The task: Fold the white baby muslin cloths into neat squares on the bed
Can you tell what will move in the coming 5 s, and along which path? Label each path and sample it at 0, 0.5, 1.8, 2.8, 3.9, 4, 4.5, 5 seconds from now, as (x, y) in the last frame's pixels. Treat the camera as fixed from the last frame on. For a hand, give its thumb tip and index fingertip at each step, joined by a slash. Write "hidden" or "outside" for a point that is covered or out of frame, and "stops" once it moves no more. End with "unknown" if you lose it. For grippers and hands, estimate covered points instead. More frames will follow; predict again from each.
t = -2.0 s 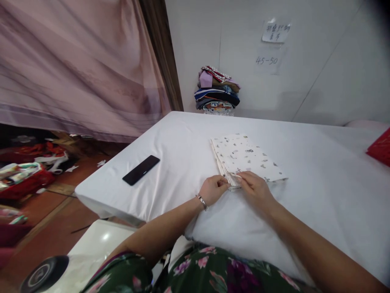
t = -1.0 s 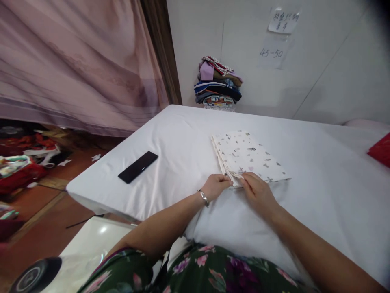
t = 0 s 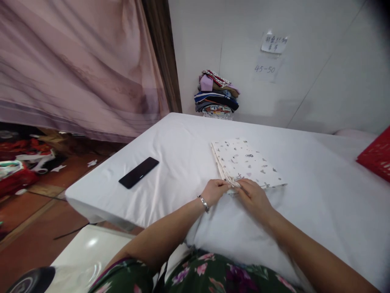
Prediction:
left hand: (230, 186)/(230, 190) (226, 190)/(226, 189) (224, 186)/(220, 194) (230, 189)/(229, 192) (228, 196)/(230, 197) (226, 192)/(229, 188) (230, 191)/(234, 186) (236, 190)/(235, 187)
right hand: (239, 188)/(236, 188) (236, 189)/(232, 189) (236, 188)/(233, 187) (236, 189)/(227, 183) (239, 190)/(230, 187) (237, 191)/(228, 187) (262, 191)/(255, 177) (277, 179)/(273, 170)

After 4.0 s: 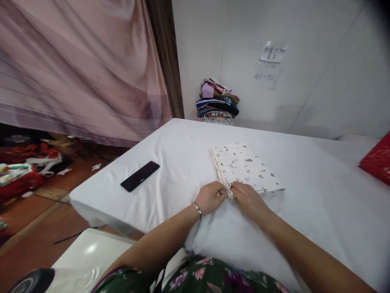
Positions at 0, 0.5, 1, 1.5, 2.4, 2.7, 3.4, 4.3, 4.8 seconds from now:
white patterned muslin cloth: (243, 168) (242, 167) (244, 168) (245, 167) (241, 163) (241, 163) (245, 168) (244, 164) (244, 95)
left hand: (224, 196)/(228, 192) (229, 196)/(232, 190) (234, 195)/(233, 191) (235, 193)/(234, 190) (243, 189)/(241, 179) (234, 160)/(226, 152) (217, 148)/(210, 146) (221, 143)/(216, 141) (226, 90)/(227, 79)
right hand: (236, 195)/(227, 192) (260, 196)/(253, 182) (276, 184)/(272, 175) (280, 184)/(273, 176) (262, 187)/(259, 170) (250, 184)/(247, 171) (251, 151)/(253, 148) (245, 136)/(246, 131) (271, 92)/(275, 73)

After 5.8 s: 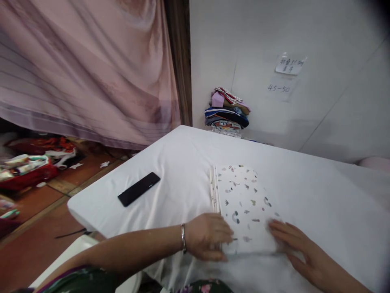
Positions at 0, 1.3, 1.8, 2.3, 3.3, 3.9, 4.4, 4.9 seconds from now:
white patterned muslin cloth: (244, 208) (239, 210) (239, 210) (238, 209) (235, 209) (238, 207) (235, 207) (235, 205)
left hand: (227, 262)/(235, 244) (212, 171)/(216, 168) (212, 172)/(216, 168) (213, 172)/(214, 169) (216, 168)/(215, 172) stops
right hand: (286, 252)/(271, 230) (217, 166)/(220, 173) (216, 166)/(220, 173) (219, 165)/(223, 170) (221, 177)/(217, 176) (225, 230)/(231, 237) (223, 221)/(230, 230) (221, 208)/(226, 216)

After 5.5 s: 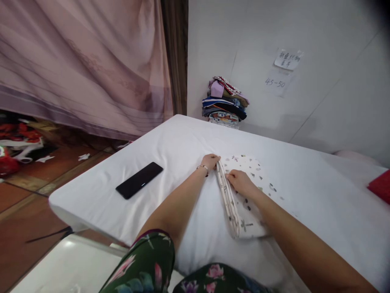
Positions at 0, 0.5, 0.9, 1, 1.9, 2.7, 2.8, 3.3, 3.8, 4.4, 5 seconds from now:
white patterned muslin cloth: (249, 199) (246, 199) (246, 200) (246, 200) (263, 189) (287, 206) (287, 206) (287, 206) (287, 206) (287, 206) (282, 215)
left hand: (221, 158)/(219, 160) (221, 158)/(219, 160) (221, 158)/(220, 160) (221, 158)/(219, 160) (221, 159)/(217, 155) (238, 174)/(235, 165) (238, 174)/(234, 165) (238, 175)/(234, 165) (238, 175)/(234, 165) (235, 171)/(229, 160) (226, 167)/(216, 167)
right hand: (227, 175)/(229, 182) (226, 173)/(228, 179) (224, 174)/(226, 179) (223, 174)/(226, 180) (230, 227)/(227, 202) (228, 278)/(220, 229) (242, 274)/(230, 226) (259, 207)/(259, 192) (245, 168)/(248, 160) (245, 168)/(247, 161) (264, 173)/(266, 171)

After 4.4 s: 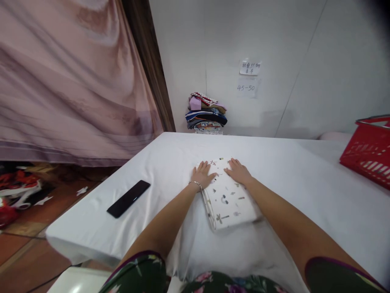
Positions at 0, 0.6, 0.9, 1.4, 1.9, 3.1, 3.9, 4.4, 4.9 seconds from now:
white patterned muslin cloth: (227, 193) (230, 198) (230, 196) (231, 192) (227, 185) (234, 172) (226, 178) (228, 180) (225, 180)
left hand: (215, 173)/(210, 165) (206, 172)/(199, 173) (206, 169)/(202, 175) (207, 174)/(201, 175) (204, 172)/(200, 173) (211, 153)/(210, 150) (204, 201)/(212, 198) (202, 211)/(214, 201) (222, 219)/(224, 200)
right hand: (225, 169)/(228, 162) (242, 170)/(246, 168) (238, 167)/(243, 171) (231, 159)/(233, 166) (233, 156)/(228, 156) (256, 143)/(251, 137) (256, 195)/(250, 186) (266, 192)/(257, 193) (255, 205)/(248, 193)

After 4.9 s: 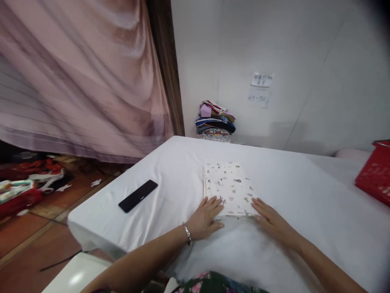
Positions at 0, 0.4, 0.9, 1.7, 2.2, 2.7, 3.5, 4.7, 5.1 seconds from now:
white patterned muslin cloth: (229, 189) (229, 189) (229, 189) (229, 189) (229, 189) (230, 191) (245, 195) (240, 188) (240, 188)
left hand: (222, 228)/(225, 209) (215, 199)/(217, 192) (209, 181)/(206, 185) (211, 189)/(205, 195) (208, 192)/(203, 192) (211, 179)/(204, 180) (212, 183)/(210, 180) (216, 167)/(217, 164) (225, 170)/(223, 165)
right hand: (257, 219)/(250, 205) (237, 191)/(237, 181) (219, 200)/(218, 187) (212, 216)/(212, 202) (226, 196)/(223, 189) (242, 177)/(251, 175) (257, 180)/(262, 177) (216, 194)/(217, 182) (215, 193)/(216, 181)

